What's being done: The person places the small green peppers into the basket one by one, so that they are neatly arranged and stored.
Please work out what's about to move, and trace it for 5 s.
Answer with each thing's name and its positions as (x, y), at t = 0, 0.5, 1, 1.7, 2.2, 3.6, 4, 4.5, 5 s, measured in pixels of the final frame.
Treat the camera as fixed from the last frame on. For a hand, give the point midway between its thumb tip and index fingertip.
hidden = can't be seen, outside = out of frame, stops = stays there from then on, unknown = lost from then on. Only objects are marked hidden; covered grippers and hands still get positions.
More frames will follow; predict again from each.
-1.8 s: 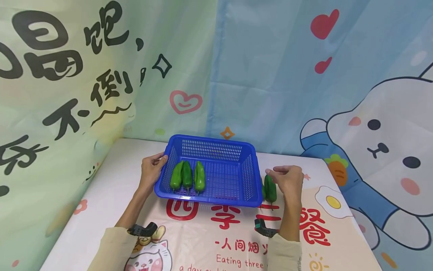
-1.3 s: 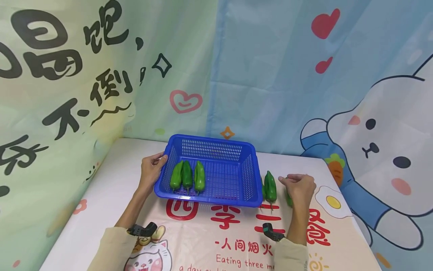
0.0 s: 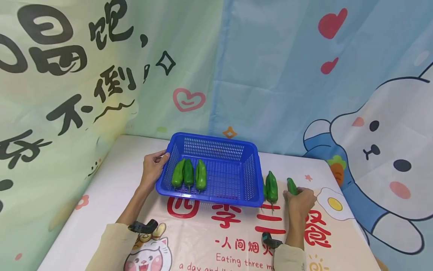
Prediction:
small green pepper: (292, 188) (294, 188) (288, 190) (285, 186) (282, 184) (273, 174) (268, 172) (259, 167) (247, 163)
right hand: (297, 187) (299, 187) (296, 185) (291, 183) (288, 181) (281, 172) (276, 169) (266, 164) (254, 161)

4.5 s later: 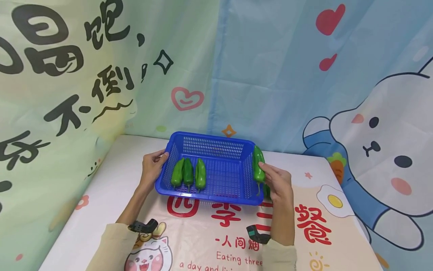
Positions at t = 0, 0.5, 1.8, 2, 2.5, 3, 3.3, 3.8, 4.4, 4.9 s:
small green pepper: (258, 165) (246, 162) (222, 167) (220, 166) (216, 172) (211, 174) (208, 175) (208, 174) (212, 174) (213, 174)
right hand: (266, 162) (253, 160) (229, 164) (226, 164) (222, 168) (217, 170) (215, 171) (214, 170) (218, 169) (226, 168)

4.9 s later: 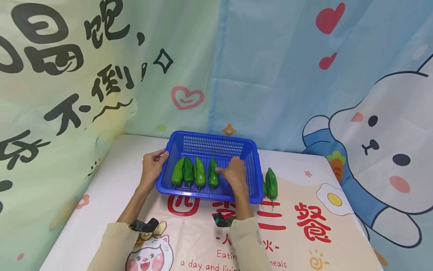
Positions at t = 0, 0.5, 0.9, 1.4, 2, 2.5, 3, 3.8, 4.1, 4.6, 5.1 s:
right hand: (226, 167) (237, 167) (247, 166) (267, 167) (282, 178) (283, 185) (279, 184) (279, 184) (280, 183) (281, 181) (282, 179)

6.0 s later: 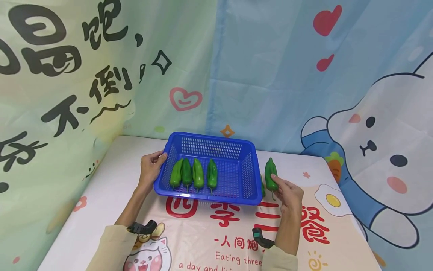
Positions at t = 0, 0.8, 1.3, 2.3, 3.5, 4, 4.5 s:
small green pepper: (271, 175) (266, 171) (261, 171) (251, 166) (235, 162) (231, 164) (227, 168)
right hand: (279, 174) (274, 171) (270, 171) (259, 168) (243, 165) (238, 166) (235, 170)

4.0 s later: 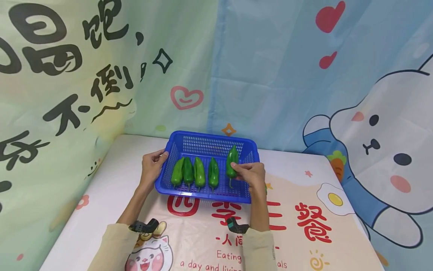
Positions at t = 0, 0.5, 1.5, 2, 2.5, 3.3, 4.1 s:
small green pepper: (232, 163) (228, 167) (223, 173) (219, 173) stops
right hand: (239, 165) (236, 169) (232, 169) (226, 169) (228, 170) (234, 166) (245, 169)

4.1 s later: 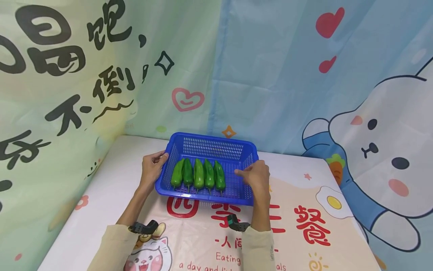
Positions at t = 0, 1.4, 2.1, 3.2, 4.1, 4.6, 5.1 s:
small green pepper: (264, 191) (264, 191) (264, 191) (264, 191) (263, 185) (264, 184) (266, 183)
right hand: (245, 171) (271, 169) (279, 185) (267, 184) (268, 182) (269, 181) (272, 180)

